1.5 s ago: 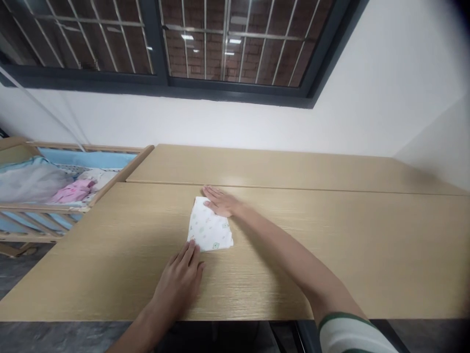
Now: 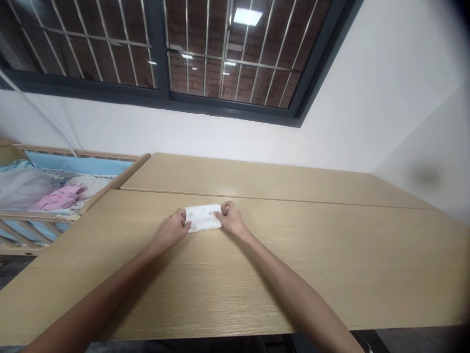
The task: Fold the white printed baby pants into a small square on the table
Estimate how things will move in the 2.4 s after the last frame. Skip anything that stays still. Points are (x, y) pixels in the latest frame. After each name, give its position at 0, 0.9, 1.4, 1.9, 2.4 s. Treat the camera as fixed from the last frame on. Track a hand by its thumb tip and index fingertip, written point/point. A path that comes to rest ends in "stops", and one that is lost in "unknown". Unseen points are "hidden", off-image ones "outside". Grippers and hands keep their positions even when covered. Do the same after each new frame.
left hand: (188, 221)/(187, 218) (203, 232)/(197, 210) (198, 221)/(201, 218) (197, 222)/(191, 213) (215, 251)/(217, 242)
right hand: (215, 211)/(221, 206) (211, 222)/(213, 203) (216, 221)/(211, 206) (206, 206)/(211, 196) (198, 235)/(186, 225)

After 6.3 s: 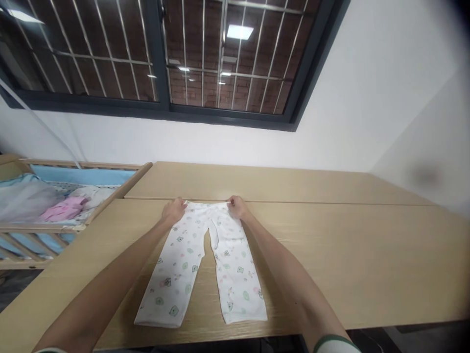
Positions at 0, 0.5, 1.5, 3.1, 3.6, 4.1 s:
white printed baby pants: (206, 250) (206, 250) (179, 260) (178, 252) (178, 252) (188, 271)
left hand: (186, 202)/(183, 204) (272, 304)/(255, 289) (155, 306)/(152, 288) unknown
right hand: (229, 204)/(228, 203) (228, 204)/(230, 203) (189, 198)/(190, 191) (183, 212)/(180, 203) (186, 267)/(182, 256) (208, 333)/(200, 335)

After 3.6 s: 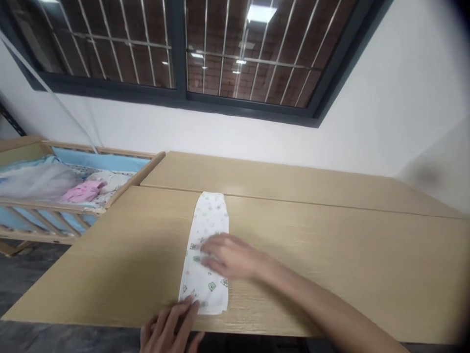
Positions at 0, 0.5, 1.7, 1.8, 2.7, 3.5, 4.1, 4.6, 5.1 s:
white printed baby pants: (206, 249) (211, 267) (213, 224) (213, 224) (213, 228) (214, 225) (214, 216) (216, 220) (216, 220)
right hand: (203, 261)/(198, 249) (228, 329)/(219, 329) (191, 255)/(177, 240) (190, 256)/(177, 244) (218, 222)/(216, 218) (226, 224)/(224, 222) (221, 221)/(216, 207) (220, 229)/(219, 211) (222, 230)/(219, 213)

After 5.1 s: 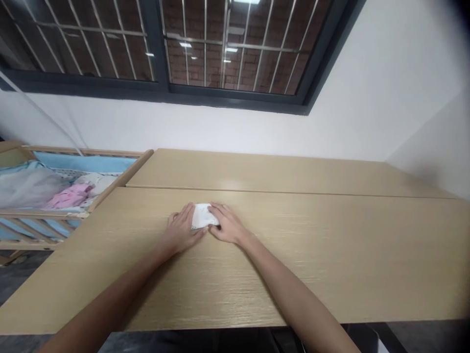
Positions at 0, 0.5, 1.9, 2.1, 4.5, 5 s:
white printed baby pants: (204, 216) (205, 211) (206, 217) (206, 217) outside outside
left hand: (204, 229)/(197, 207) (197, 210)/(197, 209) (217, 254)/(216, 232) (212, 244)/(213, 228) unknown
right hand: (211, 226)/(207, 209) (210, 209)/(218, 195) (209, 211)/(202, 200) (210, 209)/(205, 197) outside/(118, 329) outside

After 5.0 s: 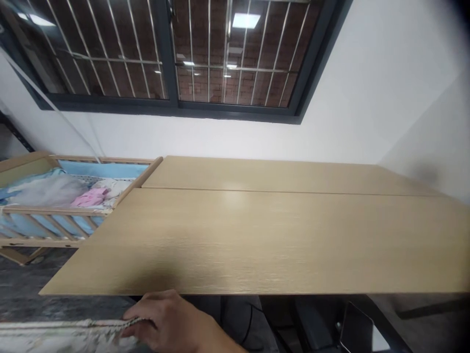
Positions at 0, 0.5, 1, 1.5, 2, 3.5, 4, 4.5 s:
white printed baby pants: (70, 336) (198, 240) (214, 234) (215, 233) (215, 229) (190, 233) (192, 224) (192, 224)
right hand: (124, 334)/(113, 330) (232, 195)/(239, 193) (236, 192)/(235, 193) (235, 190)/(237, 191) unknown

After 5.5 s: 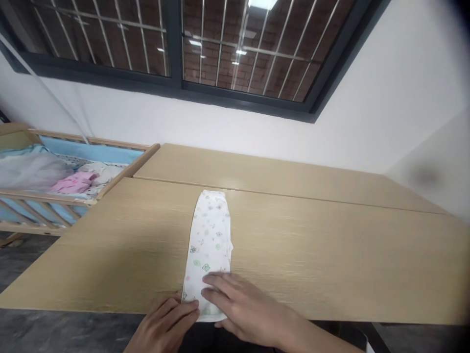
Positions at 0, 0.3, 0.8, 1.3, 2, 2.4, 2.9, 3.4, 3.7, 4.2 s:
white printed baby pants: (209, 253) (213, 264) (214, 227) (216, 225) (216, 225) (216, 225) (216, 225) (216, 225) (217, 226) (222, 236)
left hand: (183, 315)/(202, 314) (192, 312)/(202, 301) (204, 196)/(207, 197) (215, 262)/(209, 245) (216, 272)/(213, 245) (196, 259)/(205, 249) (194, 256)/(204, 250) (194, 252)/(201, 247) (192, 251)/(200, 248) (195, 258)/(198, 251)
right hand: (220, 328)/(201, 299) (235, 314)/(218, 317) (222, 202)/(223, 199) (198, 236)/(189, 219) (207, 200)/(206, 192) (211, 204)/(208, 194) (215, 230)/(213, 227) (219, 256)/(216, 236) (223, 249)/(219, 243) (228, 240)/(226, 242)

